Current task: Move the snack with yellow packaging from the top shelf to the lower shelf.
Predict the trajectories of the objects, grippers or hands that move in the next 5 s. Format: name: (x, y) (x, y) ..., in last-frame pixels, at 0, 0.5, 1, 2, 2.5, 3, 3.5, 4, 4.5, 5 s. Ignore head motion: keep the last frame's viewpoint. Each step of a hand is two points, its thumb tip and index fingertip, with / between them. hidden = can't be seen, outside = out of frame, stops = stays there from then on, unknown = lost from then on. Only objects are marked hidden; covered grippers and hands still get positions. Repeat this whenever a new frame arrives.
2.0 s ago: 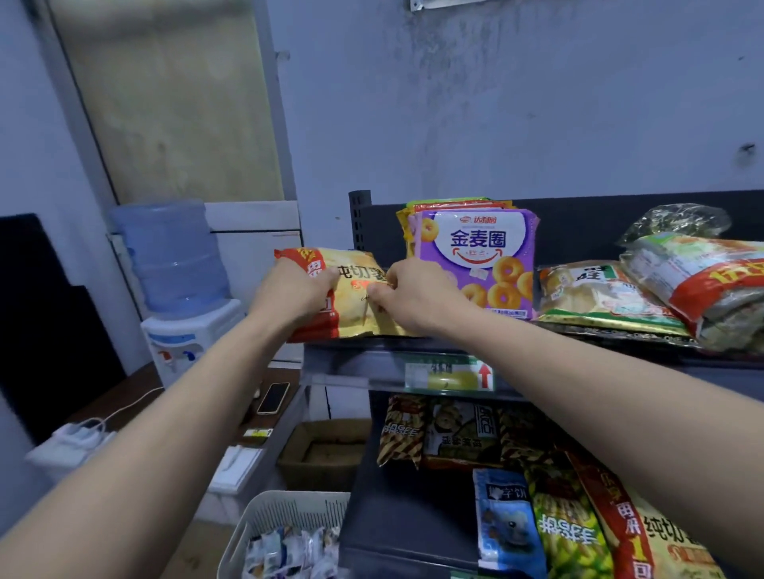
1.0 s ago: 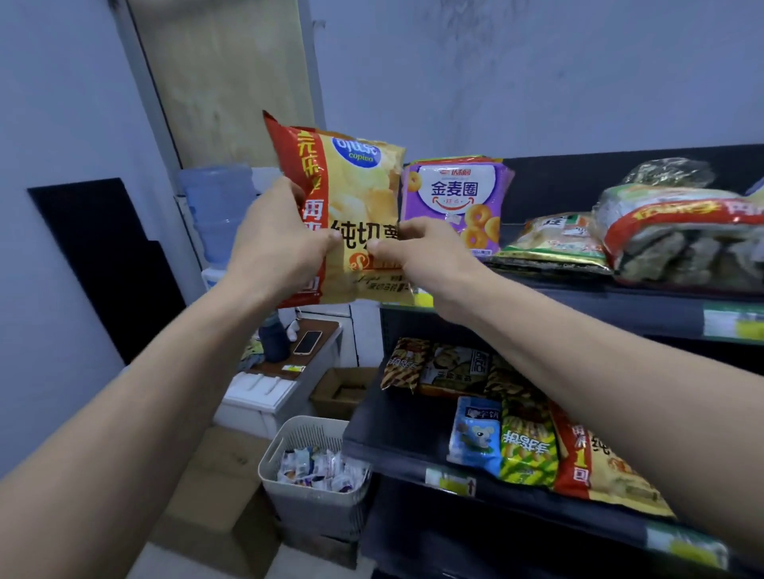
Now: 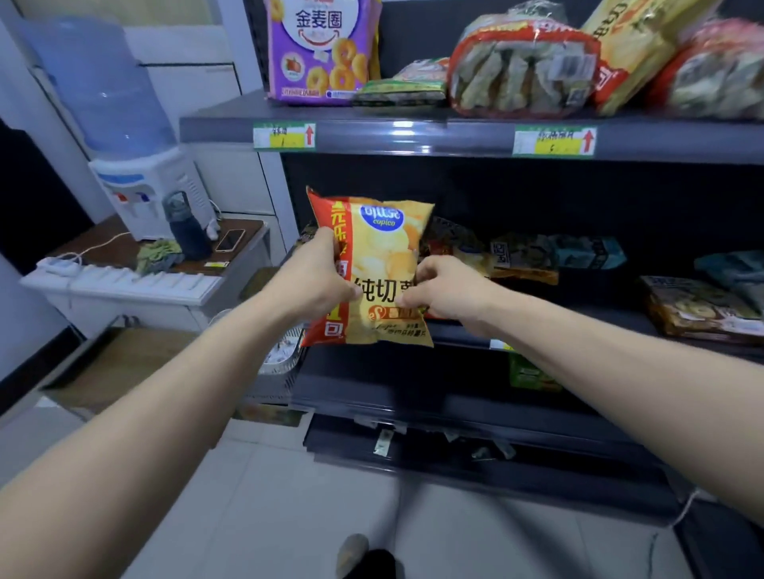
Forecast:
yellow and red chip bag: (372, 272) (327, 262) (327, 208) (334, 216) (374, 218) (356, 199) (372, 204) (375, 202) (365, 210) (360, 204)
left hand: (363, 286)/(348, 253) (319, 278)/(312, 253) (315, 231)/(312, 209) (321, 230)/(318, 216) (360, 234)/(357, 219) (334, 210)/(336, 194) (352, 218)/(353, 209) (352, 214)/(354, 204) (344, 225)/(341, 223) (348, 222)/(347, 215)
right hand: (391, 299)/(402, 285) (340, 291)/(344, 281) (335, 238)/(347, 235) (346, 251)/(344, 233) (378, 249)/(396, 235) (355, 233)/(353, 238) (386, 236)/(390, 233) (383, 237)/(393, 230) (385, 232)/(389, 228) (380, 230)/(380, 224)

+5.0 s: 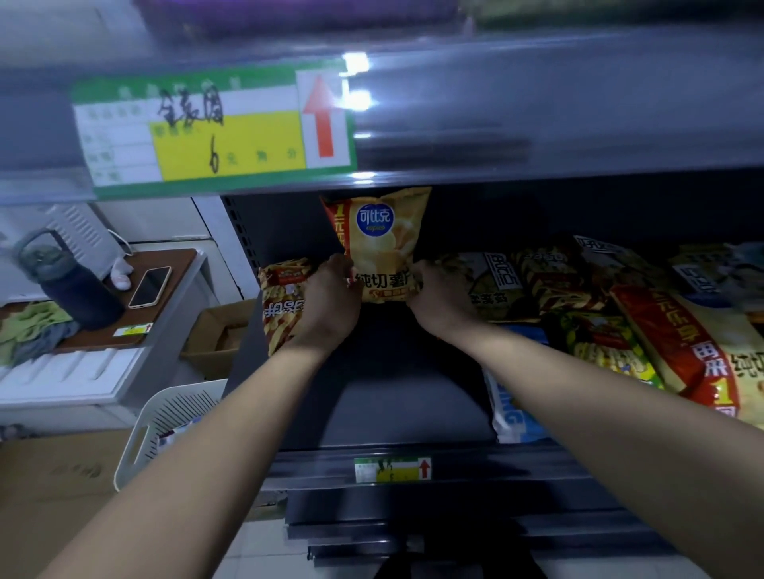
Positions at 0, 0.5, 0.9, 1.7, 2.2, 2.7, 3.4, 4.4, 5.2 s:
yellow and red chip bag: (377, 245) (390, 227) stops
yellow and red chip bag: hidden hidden outside outside outside outside hidden (682, 532) (381, 291)
left hand: (355, 276)/(350, 262) (416, 343)/(419, 308) (731, 443)/(709, 363) unknown
right hand: (414, 283)/(409, 270) (458, 333)/(460, 311) (753, 414)/(716, 326) unknown

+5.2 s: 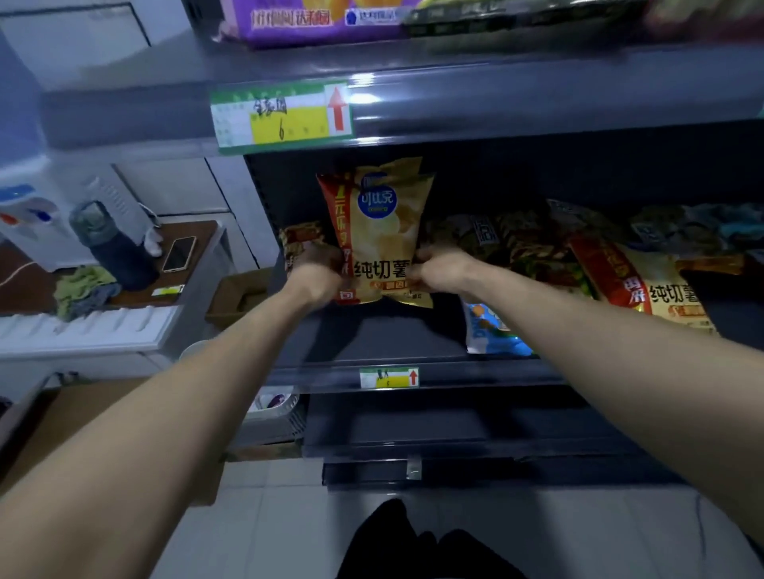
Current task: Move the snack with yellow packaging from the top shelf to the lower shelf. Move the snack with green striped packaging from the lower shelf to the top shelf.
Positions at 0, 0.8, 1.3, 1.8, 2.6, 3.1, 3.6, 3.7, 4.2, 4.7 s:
yellow and red chip bag: (380, 239) (379, 243) (382, 262) (380, 239) (382, 247) (380, 238) stops
left hand: (360, 283)/(352, 264) (352, 268)/(351, 264) (366, 297)/(347, 272) (366, 279)/(362, 265) (361, 282)/(349, 272) (373, 286)/(369, 277) (683, 265)/(665, 231) outside unknown
right hand: (403, 270)/(404, 268) (399, 278)/(412, 264) (394, 298)/(397, 282) (396, 298)/(394, 270) (408, 306)/(408, 289) (442, 301)/(443, 303) outside outside unknown

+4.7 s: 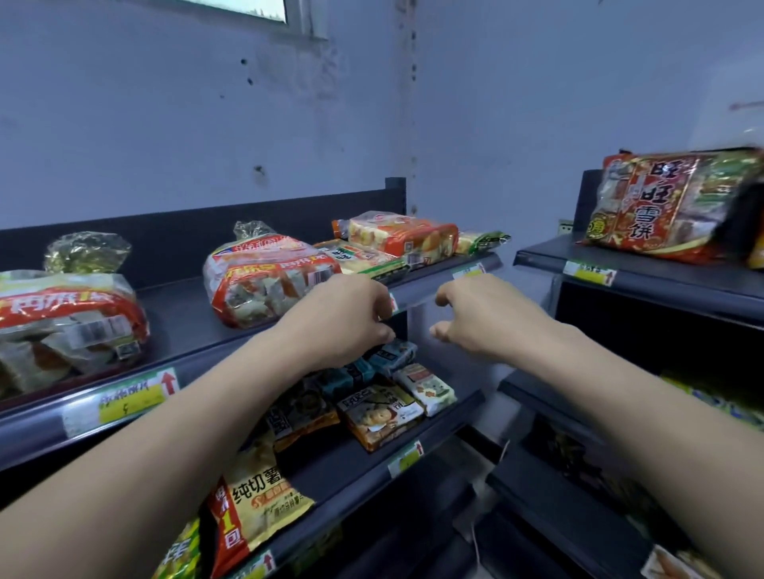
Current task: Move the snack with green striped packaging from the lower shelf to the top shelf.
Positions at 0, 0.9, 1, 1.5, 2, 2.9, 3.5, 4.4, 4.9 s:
yellow and red chip bag: (253, 495) (253, 495) (253, 495) (253, 495) (253, 495) (246, 464) outside outside outside
left hand: (397, 326)/(387, 315) (385, 350)/(376, 340) (380, 354)/(369, 343) (305, 431)/(294, 428) (247, 499)/(239, 501) (244, 496)/(235, 487) outside outside outside
right hand: (429, 320)/(440, 302) (416, 346)/(422, 331) (408, 348)/(413, 330) (341, 410)/(332, 391) (295, 466)/(296, 449) (272, 484)/(265, 460) outside/(95, 571) outside outside

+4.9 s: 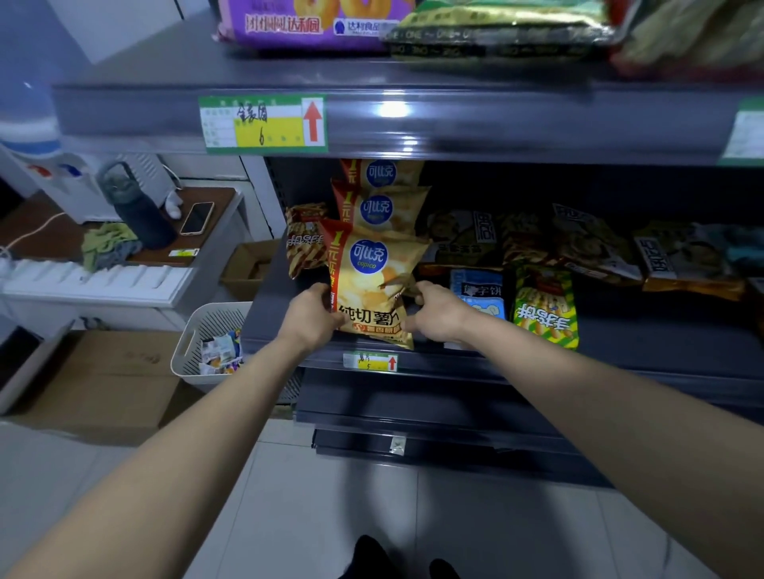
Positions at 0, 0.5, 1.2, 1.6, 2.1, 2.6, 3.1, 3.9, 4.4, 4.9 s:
green and yellow striped biscuit pack: (546, 308) (546, 308) (546, 308) (546, 308) (553, 317) (620, 338) (624, 339) outside hidden hidden
left hand: (346, 315)/(337, 295) (409, 313)/(399, 295) (619, 351)/(597, 332) (556, 319)/(532, 303) (524, 320)/(541, 319) (583, 317)/(580, 284) (607, 308)/(605, 305) outside unknown
right hand: (401, 323)/(406, 293) (455, 325)/(460, 289) (677, 363)/(668, 329) (616, 336)/(614, 314) (578, 331)/(566, 324) (651, 346)/(626, 312) (660, 337)/(665, 353) outside unknown

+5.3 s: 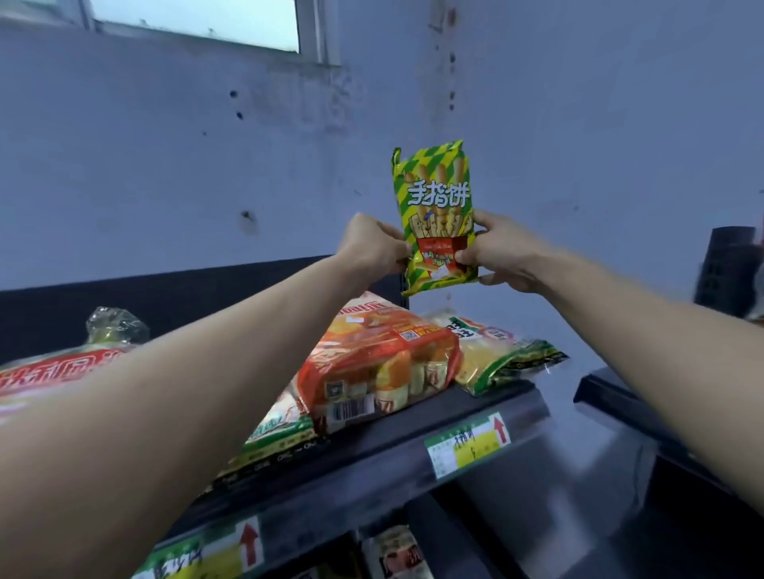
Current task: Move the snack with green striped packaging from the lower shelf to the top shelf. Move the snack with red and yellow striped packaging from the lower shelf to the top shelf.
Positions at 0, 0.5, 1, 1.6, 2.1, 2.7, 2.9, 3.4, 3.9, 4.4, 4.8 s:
green and yellow striped biscuit pack: (436, 217) (421, 265) (356, 270) (357, 276) (356, 284) (349, 283) (349, 282) (353, 271) stops
left hand: (410, 244)/(409, 248) (417, 302)/(413, 298) (344, 296)/(346, 293) (351, 296)/(344, 301) (350, 295)/(345, 301) (339, 295)/(338, 297) (343, 295)/(336, 298) (370, 276)/(363, 277) (340, 474)/(347, 459) outside outside
right hand: (458, 256)/(445, 219) (438, 297)/(427, 261) (381, 299)/(369, 264) (384, 308)/(370, 270) (380, 308)/(375, 286) (372, 308)/(379, 309) (373, 308)/(384, 313) (399, 284)/(405, 291) (348, 419)/(346, 410) outside outside

